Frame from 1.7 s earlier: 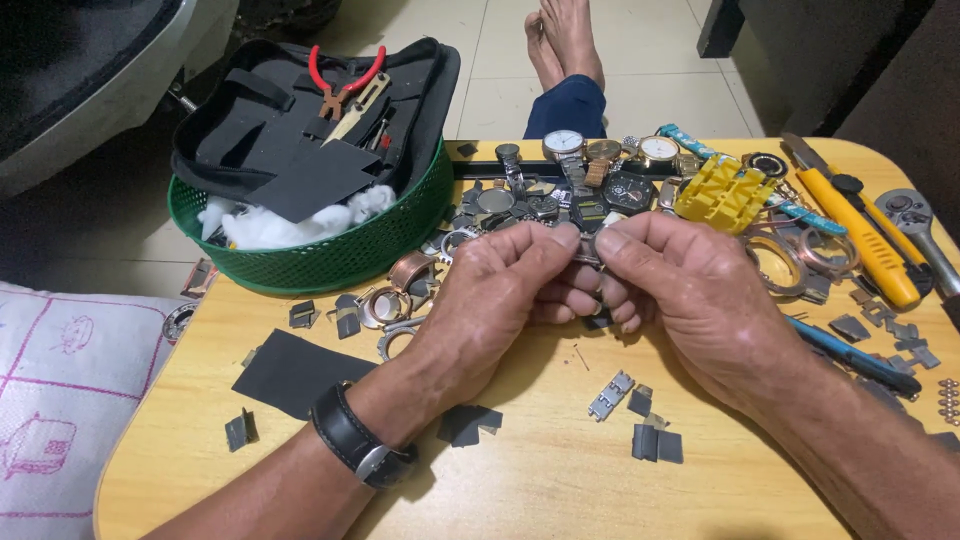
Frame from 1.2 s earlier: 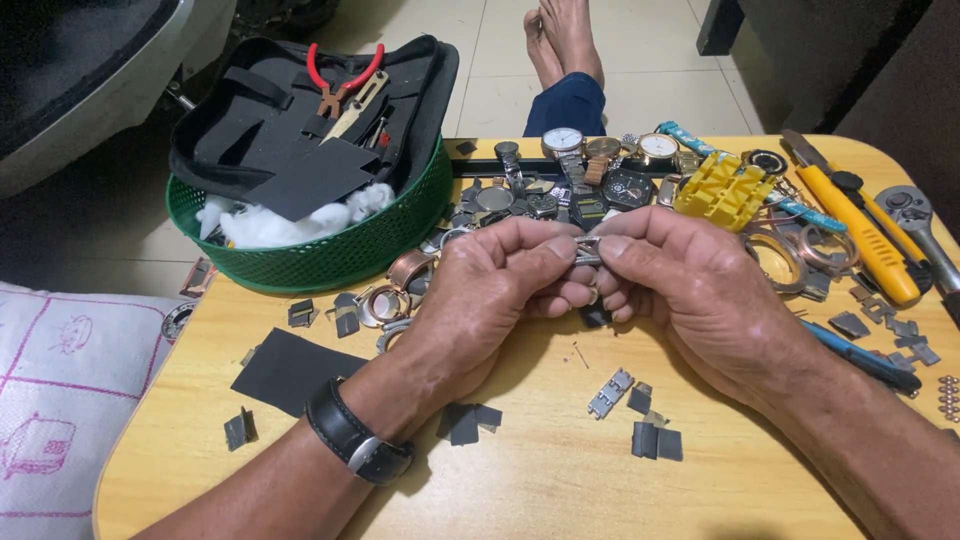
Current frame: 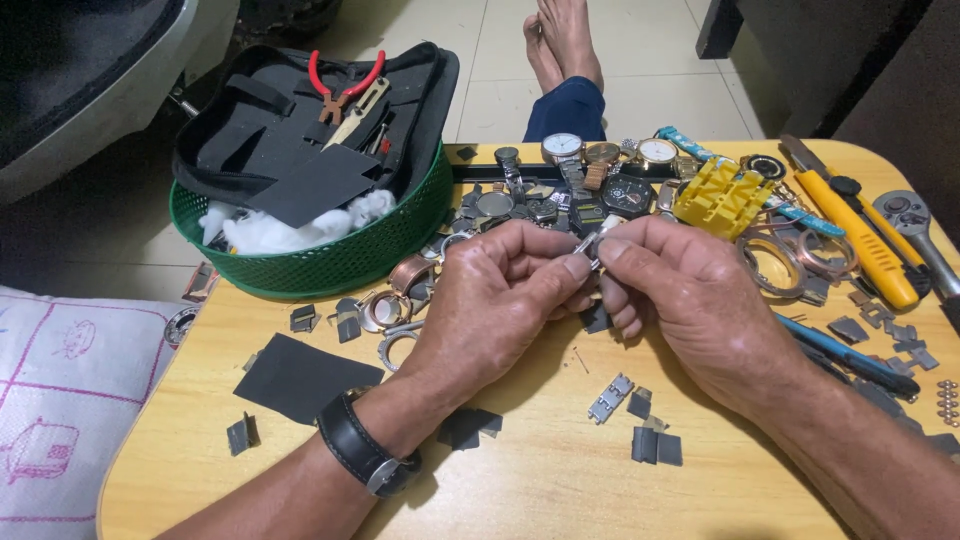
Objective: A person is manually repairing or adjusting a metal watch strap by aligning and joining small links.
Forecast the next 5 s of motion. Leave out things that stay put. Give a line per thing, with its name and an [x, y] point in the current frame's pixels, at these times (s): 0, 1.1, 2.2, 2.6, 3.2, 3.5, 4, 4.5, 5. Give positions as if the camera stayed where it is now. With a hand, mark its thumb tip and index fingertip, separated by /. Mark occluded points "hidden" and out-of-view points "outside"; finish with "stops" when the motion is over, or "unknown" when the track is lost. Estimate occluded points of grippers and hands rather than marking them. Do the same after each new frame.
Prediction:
silver metal watch strap clasp: [586, 251] [595, 268] [584, 250] [598, 270] [604, 270] [602, 267] [607, 273] [610, 264] [615, 266]
left hand: [577, 275]/[578, 259] [591, 291]/[592, 289] [568, 257]/[579, 267] [577, 266]/[591, 271] [587, 277]/[596, 290] [582, 271]/[595, 282] [597, 287]/[598, 293] [601, 286]/[599, 295] [605, 284]/[599, 298]
right hand: [615, 250]/[593, 257] [611, 244]/[603, 272] [608, 269]/[579, 251] [618, 252]/[593, 263] [620, 235]/[606, 274] [621, 241]/[598, 269] [617, 237]/[614, 268] [624, 234]/[618, 267] [628, 229]/[613, 261]

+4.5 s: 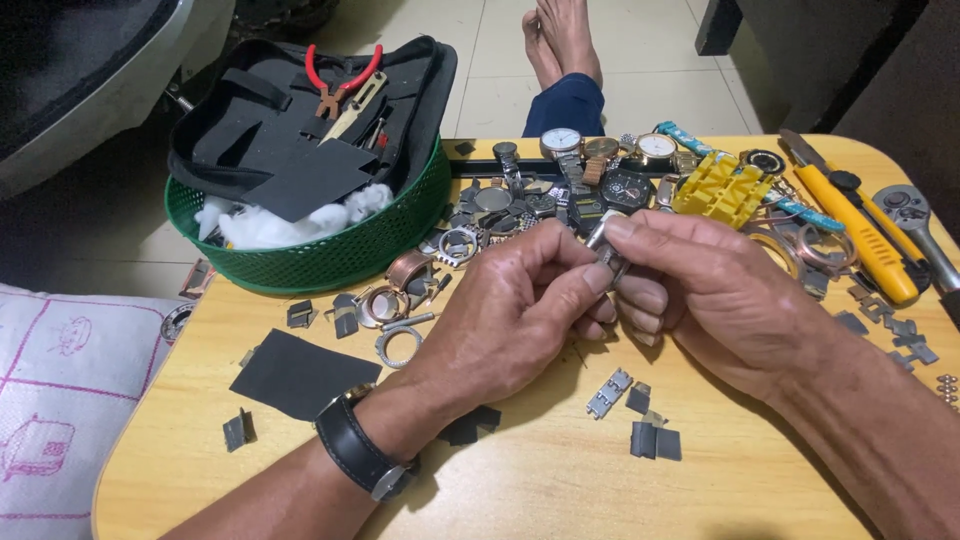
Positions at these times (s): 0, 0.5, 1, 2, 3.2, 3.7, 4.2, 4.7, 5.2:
silver metal watch strap clasp: [610, 261] [616, 262] [603, 271] [593, 259] [589, 249] [588, 250] [592, 255] [591, 249] [592, 247]
left hand: [602, 283]/[600, 292] [606, 281]/[599, 295] [591, 271]/[591, 287] [575, 256]/[586, 268] [573, 258]/[584, 264] [573, 253]/[584, 263] [576, 264]/[581, 270] [578, 254]/[585, 265] [576, 248]/[583, 265]
right hand: [624, 231]/[619, 264] [628, 226]/[614, 258] [623, 243]/[613, 263] [613, 248]/[595, 278] [619, 250]/[602, 270] [614, 246]/[595, 267] [615, 242]/[600, 273] [617, 239]/[600, 267] [618, 232]/[605, 274]

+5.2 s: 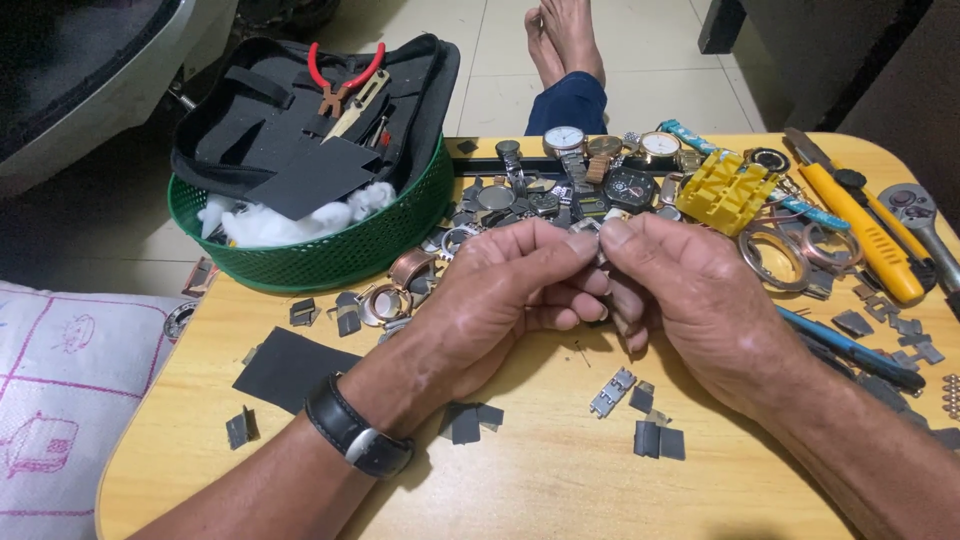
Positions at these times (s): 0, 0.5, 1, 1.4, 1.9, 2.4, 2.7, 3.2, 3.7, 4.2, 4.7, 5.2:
silver metal watch strap clasp: [594, 245] [583, 248] [592, 255] [594, 260] [604, 259] [592, 254] [599, 256] [589, 252] [599, 257] [601, 261] [604, 265] [589, 243]
left hand: [578, 246]/[585, 263] [565, 244]/[574, 244] [575, 253]/[587, 246] [578, 261]/[587, 254] [584, 269]/[595, 257] [575, 262]/[584, 253] [579, 265]/[589, 252] [574, 259]/[580, 248] [579, 264]/[588, 255] [584, 268]/[592, 259] [591, 278]/[596, 265] [567, 255]/[574, 244]
right hand: [621, 230]/[607, 273] [607, 251]/[587, 259] [619, 234]/[604, 284] [617, 240]/[608, 267] [628, 221]/[608, 270] [620, 238]/[606, 271] [624, 229]/[611, 273] [615, 238]/[600, 271] [620, 227]/[609, 274] [616, 235]/[605, 279] [619, 230]/[607, 282] [631, 225]/[615, 245]

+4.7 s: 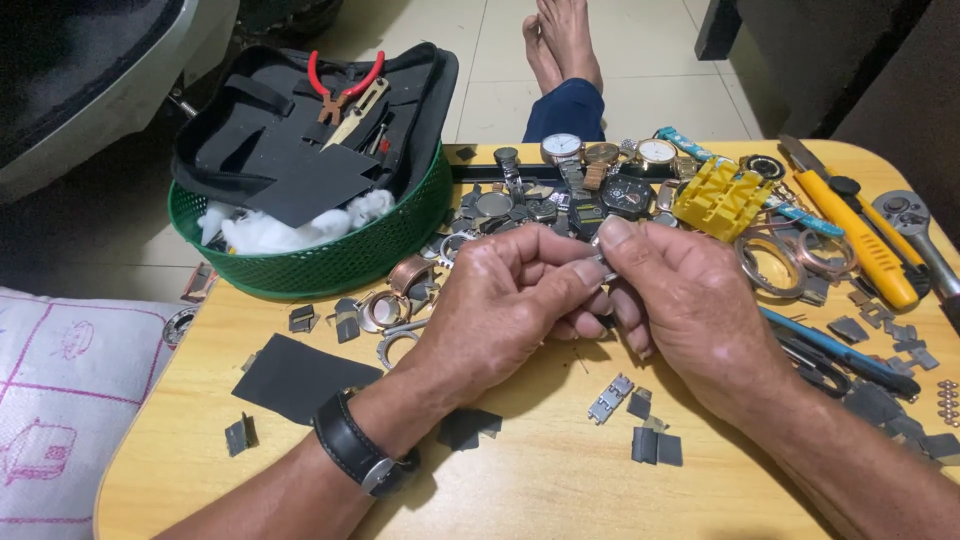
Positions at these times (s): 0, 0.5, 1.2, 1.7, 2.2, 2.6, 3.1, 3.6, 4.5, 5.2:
silver metal watch strap clasp: [603, 268] [588, 246] [573, 243] [588, 267] [593, 276] [597, 278] [589, 273] [590, 267] [583, 257] [590, 256]
small folded gray sandpaper piece: hidden [622, 231] [606, 235] [594, 246] [594, 249] [592, 254] [597, 249] [602, 245] [587, 249] hidden
left hand: [589, 281]/[595, 269] [565, 258]/[572, 247] [549, 244]/[557, 237] [572, 265]/[587, 261] [578, 277]/[590, 271] [582, 281]/[590, 276] [573, 273]/[582, 269] [571, 268]/[580, 264] [571, 264]/[582, 255] [579, 268]/[579, 259]
right hand: [617, 233]/[605, 285] [629, 229]/[613, 248] [627, 244]/[610, 225] [611, 256]/[594, 246] [612, 262]/[596, 250] [615, 263]/[595, 240] [612, 274]/[594, 248] [625, 253]/[605, 222] [610, 260]/[607, 246] [611, 254]/[586, 262]

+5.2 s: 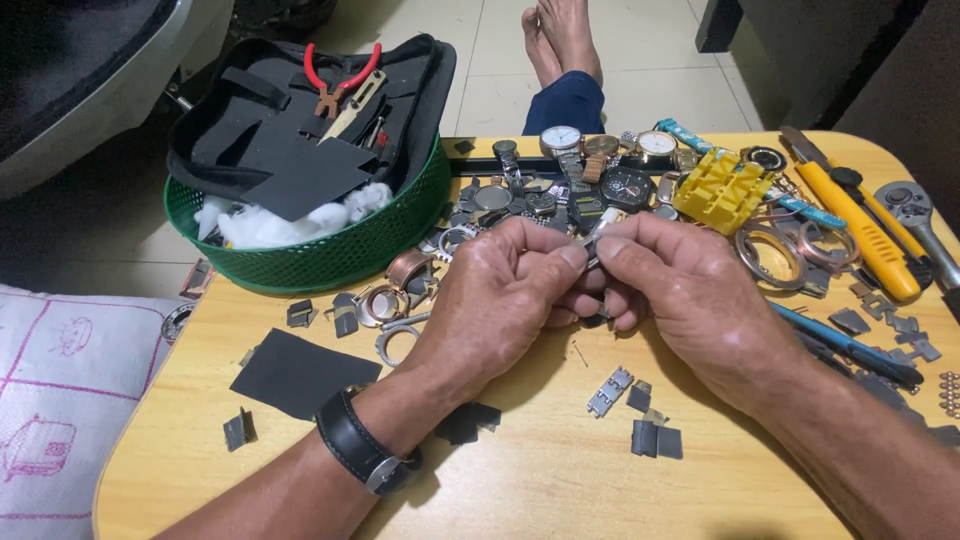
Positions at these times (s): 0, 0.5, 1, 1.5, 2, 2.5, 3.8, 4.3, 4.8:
left hand: [579, 263]/[579, 255] [586, 266]/[584, 266] [582, 265]/[584, 260] [577, 255]/[582, 259] [573, 253]/[581, 255] [580, 254]/[594, 258] [580, 270]/[593, 282] [571, 256]/[578, 266] [578, 261]/[585, 268]
right hand: [611, 250]/[586, 258] [613, 243]/[594, 260] [612, 242]/[594, 263] [618, 239]/[596, 262] [624, 237]/[606, 253] [633, 230]/[609, 248] [611, 263]/[593, 262] [603, 267]/[582, 252] [611, 248]/[586, 256]

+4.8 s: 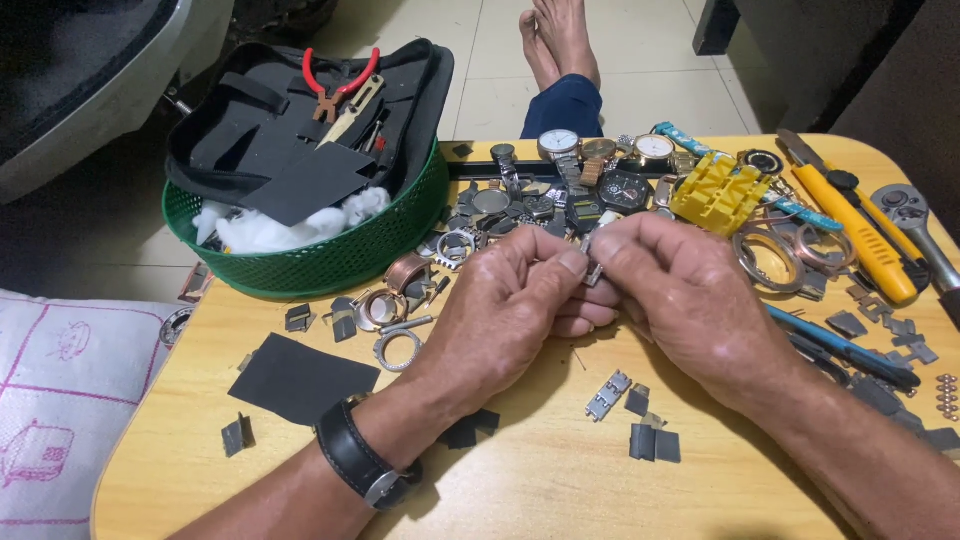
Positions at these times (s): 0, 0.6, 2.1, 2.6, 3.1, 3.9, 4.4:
silver metal watch strap clasp: [591, 264] [587, 262] [596, 284] [602, 278] [581, 265] [584, 236] [584, 254]
left hand: [577, 264]/[584, 272] [573, 264]/[581, 268] [577, 274]/[589, 260] [582, 273]/[591, 280] [566, 263]/[592, 225] [568, 253]/[563, 243] [571, 269]/[569, 229]
right hand: [609, 252]/[584, 259] [605, 251]/[588, 258] [612, 261]/[599, 301] [614, 243]/[598, 286] [606, 271]/[593, 278] [605, 267]/[601, 269] [615, 254]/[601, 226]

